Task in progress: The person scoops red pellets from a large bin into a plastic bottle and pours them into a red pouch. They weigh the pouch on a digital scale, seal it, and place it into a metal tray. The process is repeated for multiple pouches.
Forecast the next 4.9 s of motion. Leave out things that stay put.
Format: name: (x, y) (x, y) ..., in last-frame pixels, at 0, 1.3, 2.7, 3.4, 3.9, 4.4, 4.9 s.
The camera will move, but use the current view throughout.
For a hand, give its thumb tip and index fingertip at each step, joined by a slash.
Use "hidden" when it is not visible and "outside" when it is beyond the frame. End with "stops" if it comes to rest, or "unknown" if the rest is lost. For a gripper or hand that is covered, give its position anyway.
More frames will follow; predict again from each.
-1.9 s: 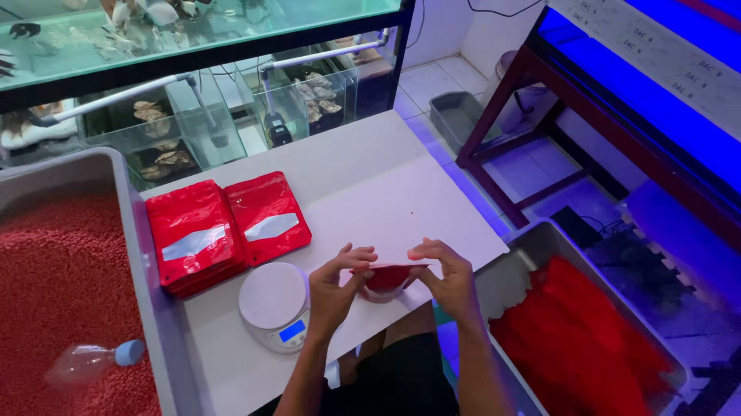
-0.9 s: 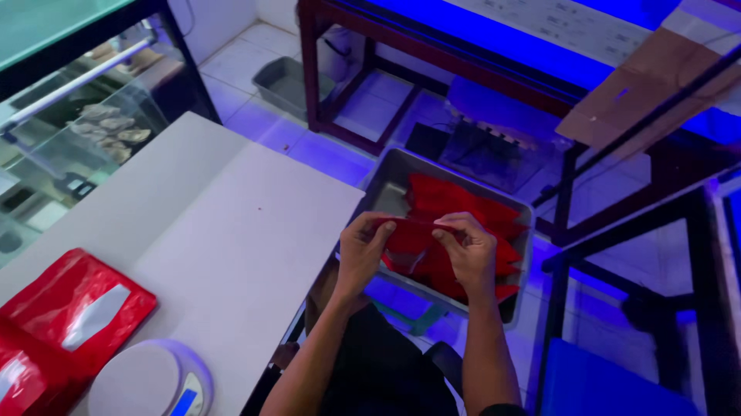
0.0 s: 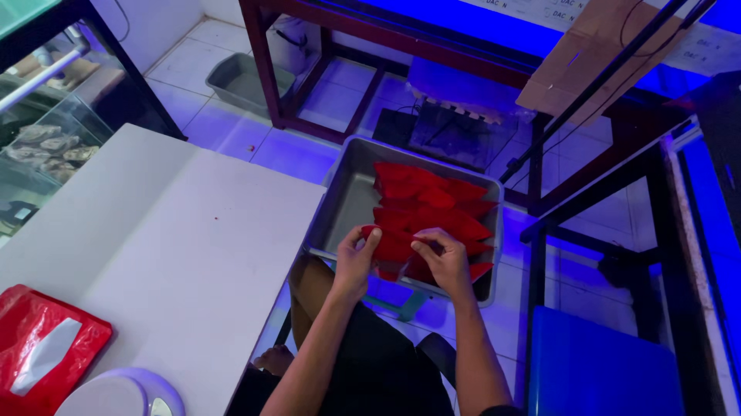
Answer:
filled red pouch: (394, 248) (407, 259) (412, 263) (404, 265) (405, 264) hidden hidden
left hand: (382, 230)/(381, 230) (397, 253)/(400, 243) (402, 265)/(407, 227) (403, 261)/(403, 253) (402, 248)/(403, 236) (367, 240)/(375, 214) (220, 291)/(237, 246)
right hand: (408, 244)/(413, 239) (417, 262)/(411, 253) (418, 272)/(415, 263) (409, 270)/(409, 265) (406, 268)/(400, 249) (389, 258)/(384, 216) (289, 281)/(267, 241)

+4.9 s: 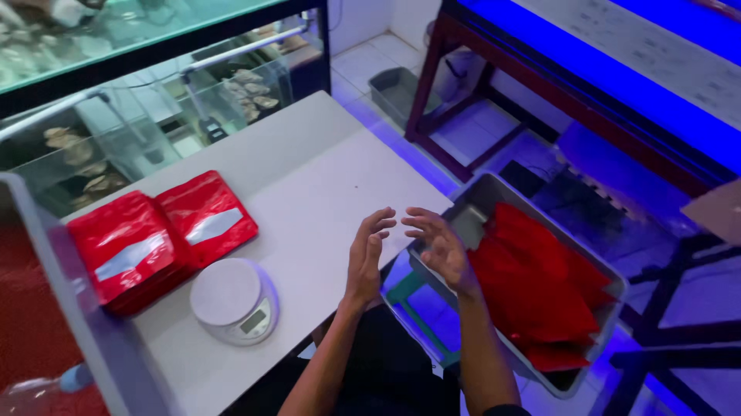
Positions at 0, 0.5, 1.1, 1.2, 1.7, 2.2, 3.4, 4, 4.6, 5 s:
red pouch with clear window: (208, 217) (208, 217) (208, 217) (209, 216) (202, 211) (259, 241) (186, 250) (182, 260) (171, 273) (190, 266)
left hand: (372, 234)/(390, 210) (231, 264)/(234, 243) (171, 298)/(173, 280) (168, 298)/(172, 280) (172, 286)/(171, 269) (194, 270)/(180, 256) (201, 281)/(189, 258) (205, 276)/(198, 255) (218, 276)/(192, 258) (216, 290)/(186, 258)
right hand: (420, 256)/(414, 217) (279, 263)/(263, 237) (233, 255)/(207, 237) (231, 255)/(206, 236) (223, 218)/(225, 218) (275, 204)/(274, 219) (205, 307)/(188, 258) (219, 270)/(206, 273) (222, 266)/(211, 275) (230, 244)/(225, 247)

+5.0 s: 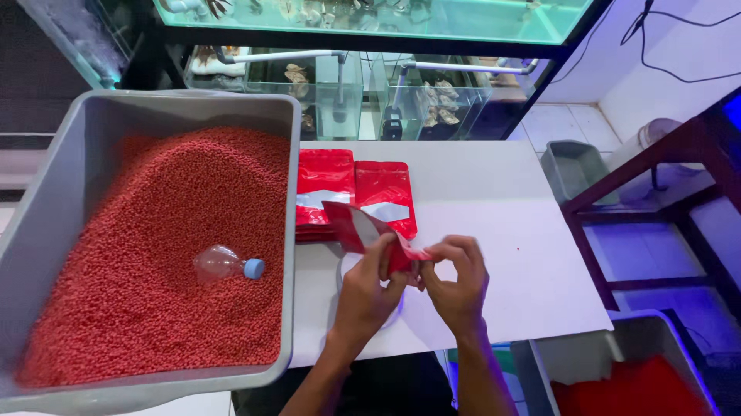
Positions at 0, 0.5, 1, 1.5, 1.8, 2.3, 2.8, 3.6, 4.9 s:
red pouch with clear window: (368, 235) (389, 208) (446, 224) (438, 241) (437, 246) (444, 248) (426, 248) (428, 254) (429, 226)
left hand: (392, 273)/(391, 236) (422, 254)/(427, 230) (405, 238)/(382, 205) (388, 216)/(374, 196) (393, 225)/(389, 217) (376, 237)/(381, 232) (362, 234)/(365, 233) (359, 247)/(363, 239) (385, 263)/(361, 235)
right hand: (429, 247)/(428, 248) (442, 281)/(436, 254) (482, 280)/(472, 252) (464, 289)/(465, 258) (458, 286)/(457, 263) (493, 290)/(484, 259) (460, 287)/(470, 258) (485, 274)/(471, 259) (489, 263)/(482, 254)

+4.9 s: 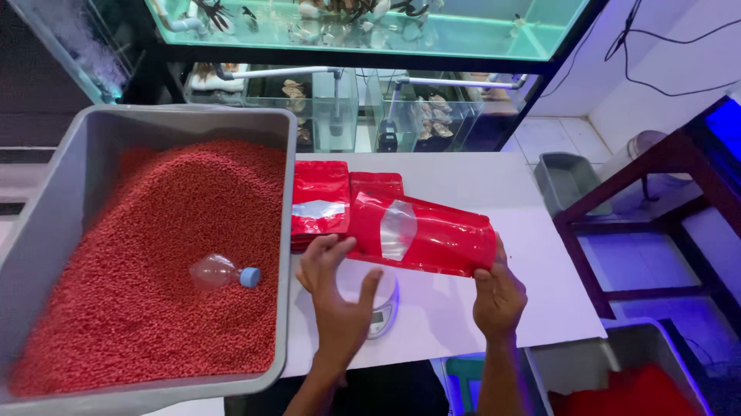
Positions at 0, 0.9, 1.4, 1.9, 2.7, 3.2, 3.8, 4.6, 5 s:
red pouch with clear window: (421, 235) (166, 290) (121, 287) (118, 288) (119, 289) (125, 286) (129, 282) (114, 287) (116, 286)
clear plastic bottle scoop with blue cap: (222, 274) (236, 277) (241, 278) (210, 269) (212, 259) (233, 277) (225, 253) (167, 197) (192, 206)
left hand: (378, 270)/(354, 243) (227, 302)/(167, 242) (187, 300)/(69, 267) (177, 299)/(73, 268) (176, 300)/(74, 266) (180, 300)/(66, 267) (181, 299)/(75, 265) (165, 297)/(54, 274) (167, 296)/(55, 273)
right hand: (480, 270)/(473, 261) (245, 317)/(235, 293) (252, 277)/(216, 273) (221, 272)/(202, 259) (222, 274)/(201, 254) (213, 278)/(209, 257) (211, 228)/(225, 235) (169, 199)/(167, 177) (209, 314)/(221, 300)

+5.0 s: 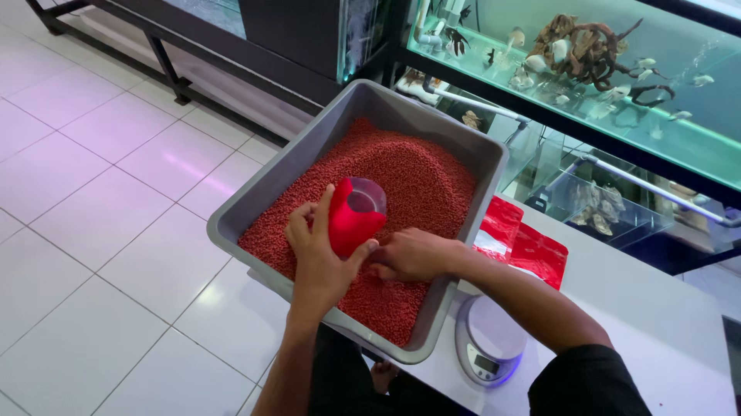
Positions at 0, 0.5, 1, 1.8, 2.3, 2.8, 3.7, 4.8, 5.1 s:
red pouch with clear window: (355, 217) (368, 226) (375, 230) (368, 225) (371, 228) (356, 219) (366, 224) stops
clear plastic bottle scoop with blue cap: (422, 187) (432, 205) (418, 185) (407, 253) (429, 180) (389, 196) (430, 180) (398, 279) (431, 210)
left hand: (380, 245)/(329, 188) (387, 257)/(349, 197) (390, 266)/(357, 201) (392, 256)/(348, 193) (394, 263)/(354, 198) (384, 247)/(332, 189) (391, 256)/(347, 196) stops
right hand: (377, 273)/(385, 268) (449, 176)/(443, 186) (435, 198)/(434, 176) (412, 235)/(411, 239) (455, 160)/(446, 159) (396, 206)/(398, 190) (460, 150)/(447, 162) (399, 270)/(407, 271) (446, 175)/(438, 192)

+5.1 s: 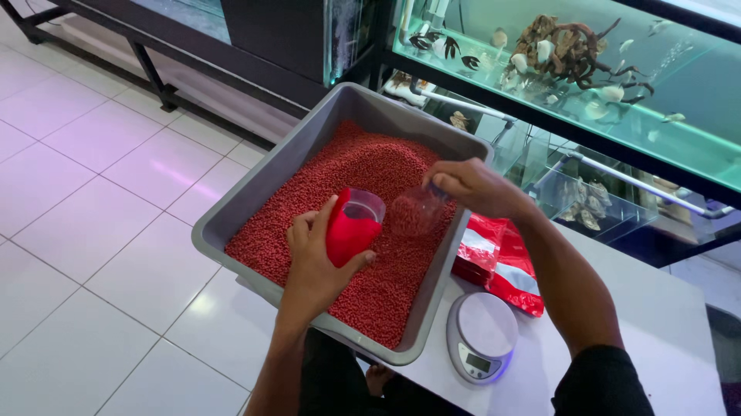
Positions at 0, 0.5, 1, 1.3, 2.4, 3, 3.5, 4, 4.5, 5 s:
clear plastic bottle scoop with blue cap: (419, 209) (392, 187) (363, 275) (386, 284) (393, 237) (398, 260) (402, 189) (389, 243) (388, 291) (420, 187)
right hand: (433, 174)/(426, 192) (411, 190)/(402, 173) (363, 285)/(369, 276) (388, 263)/(391, 267) (398, 230)/(397, 222) (406, 247)/(404, 247) (424, 171)/(416, 167) (396, 239)/(391, 227) (394, 282)/(401, 280) (445, 157)/(433, 167)

